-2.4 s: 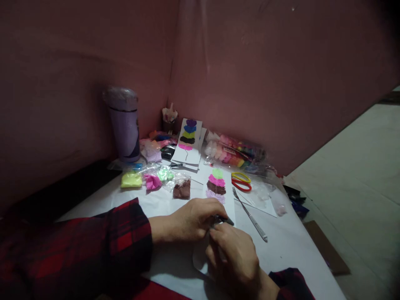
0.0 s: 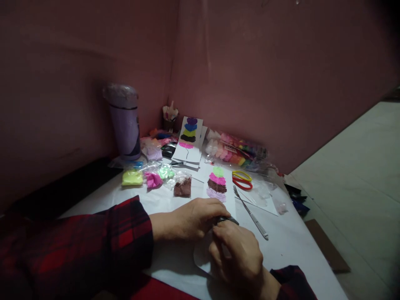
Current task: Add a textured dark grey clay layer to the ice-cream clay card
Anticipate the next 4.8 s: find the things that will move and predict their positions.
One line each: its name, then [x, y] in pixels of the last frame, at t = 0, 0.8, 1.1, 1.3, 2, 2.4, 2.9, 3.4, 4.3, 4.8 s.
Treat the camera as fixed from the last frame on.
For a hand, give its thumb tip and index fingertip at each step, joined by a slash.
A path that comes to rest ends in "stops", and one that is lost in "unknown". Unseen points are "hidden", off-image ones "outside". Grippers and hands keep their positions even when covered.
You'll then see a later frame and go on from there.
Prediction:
dark grey clay in clear plastic bag: [226, 221] [226, 221] [225, 221] [224, 221] [223, 221] [222, 220] [221, 221] [218, 221] stops
left hand: [217, 232]/[231, 223] [213, 235]/[227, 224] [212, 237]/[226, 226] [212, 239]/[227, 227] [212, 236]/[225, 227] [211, 234]/[225, 226] [212, 233]/[223, 227] stops

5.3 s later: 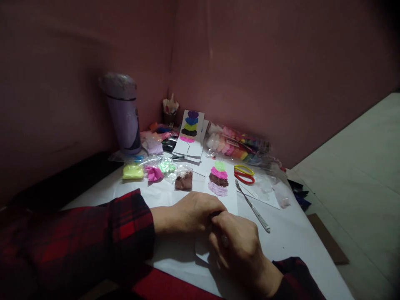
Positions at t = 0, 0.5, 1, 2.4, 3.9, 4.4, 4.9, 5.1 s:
dark grey clay in clear plastic bag: [217, 213] [217, 214] [219, 213] [225, 196] [219, 206] [217, 204] [213, 195] [215, 201]
left hand: [214, 229]/[221, 222] [213, 227]/[221, 220] [211, 219]/[225, 216] [225, 192]/[218, 192] [226, 195]/[221, 197] [226, 194]/[222, 197] [210, 198]/[212, 196] [208, 198]/[214, 198]
right hand: [217, 225]/[212, 233] [217, 225]/[212, 233] [222, 223]/[216, 223] [233, 204]/[240, 190] [228, 203]/[225, 205] [227, 204]/[223, 208] [218, 212]/[226, 200] [218, 212]/[217, 210]

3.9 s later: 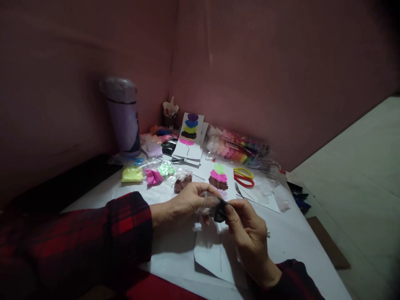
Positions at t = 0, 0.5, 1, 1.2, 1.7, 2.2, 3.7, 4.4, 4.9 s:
dark grey clay in clear plastic bag: [218, 210] [216, 209] [212, 199] [214, 205] [225, 206] [223, 207] [223, 218] [222, 206] [221, 209]
left hand: [225, 199]/[220, 201] [226, 199]/[222, 201] [209, 202]/[212, 200] [208, 202]/[213, 202] [227, 221]/[239, 197] [224, 208]/[235, 203] [228, 214]/[240, 213] [227, 207]/[227, 198] [231, 206]/[229, 208]
right hand: [227, 208]/[224, 209] [226, 208]/[223, 213] [218, 217]/[225, 204] [218, 216]/[216, 215] [220, 226]/[216, 224] [222, 231]/[216, 225] unknown

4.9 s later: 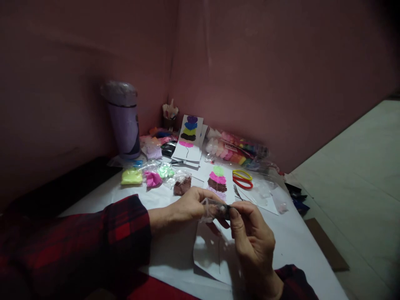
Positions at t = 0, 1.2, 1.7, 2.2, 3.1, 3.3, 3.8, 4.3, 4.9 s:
dark grey clay in clear plastic bag: [221, 212] [214, 216] [221, 211] [220, 210] [216, 214] [213, 216] [223, 207] [226, 204] [225, 200]
left hand: [230, 209]/[229, 210] [227, 215]/[220, 211] [222, 214]/[226, 211] [220, 207]/[230, 213] [220, 221]/[223, 222] [216, 221]/[220, 220] [221, 204]/[226, 208] [222, 199]/[219, 197] [228, 199]/[223, 202]
right hand: [232, 212]/[229, 214] [225, 218]/[220, 222] [233, 209]/[231, 212] [232, 213]/[229, 215] [228, 216]/[224, 217] [225, 219]/[220, 220] [233, 207]/[232, 207] [237, 199]/[236, 204] [230, 203]/[228, 202]

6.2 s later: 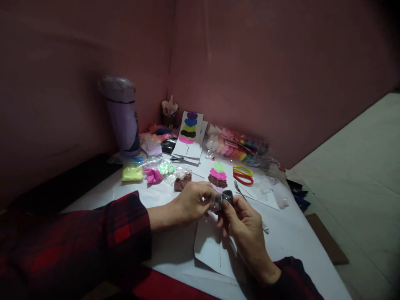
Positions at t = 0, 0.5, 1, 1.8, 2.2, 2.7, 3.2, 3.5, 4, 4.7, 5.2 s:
dark grey clay in clear plastic bag: [223, 200] [225, 197] [222, 201] [225, 196] [225, 196] [224, 198] [223, 203] [229, 199] [228, 200] [230, 197] [234, 194]
left hand: [224, 206]/[223, 208] [226, 196]/[222, 195] [224, 206]/[224, 207] [220, 194]/[213, 193] [220, 197]/[212, 193] [221, 201]/[217, 199] [227, 205]/[214, 201] [222, 194]/[213, 194] [220, 206]/[217, 203] [219, 194]/[216, 190] [213, 172]/[204, 178]
right hand: [222, 198]/[223, 210] [228, 198]/[226, 206] [221, 201]/[222, 211] [226, 197]/[227, 207] [227, 198]/[227, 205] [221, 199]/[224, 210] [219, 204]/[222, 216] [227, 199]/[227, 209] [225, 197]/[228, 209] [228, 194]/[230, 204] [233, 193]/[233, 199]

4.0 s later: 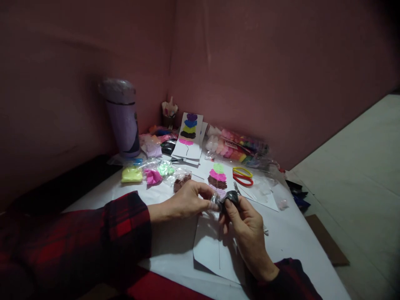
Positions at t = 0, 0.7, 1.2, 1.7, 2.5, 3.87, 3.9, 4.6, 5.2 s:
left hand: [220, 207]/[217, 204] [219, 195]/[215, 191] [213, 173]/[204, 179] [214, 190]/[216, 189] [217, 198]/[218, 194] [224, 192]/[215, 206] [225, 194]/[218, 205] [223, 201]/[223, 202] [222, 210]/[225, 204]
right hand: [225, 199]/[227, 210] [227, 196]/[230, 205] [232, 194]/[232, 200] [231, 194]/[232, 202] [226, 197]/[228, 207] [226, 202]/[224, 213] stops

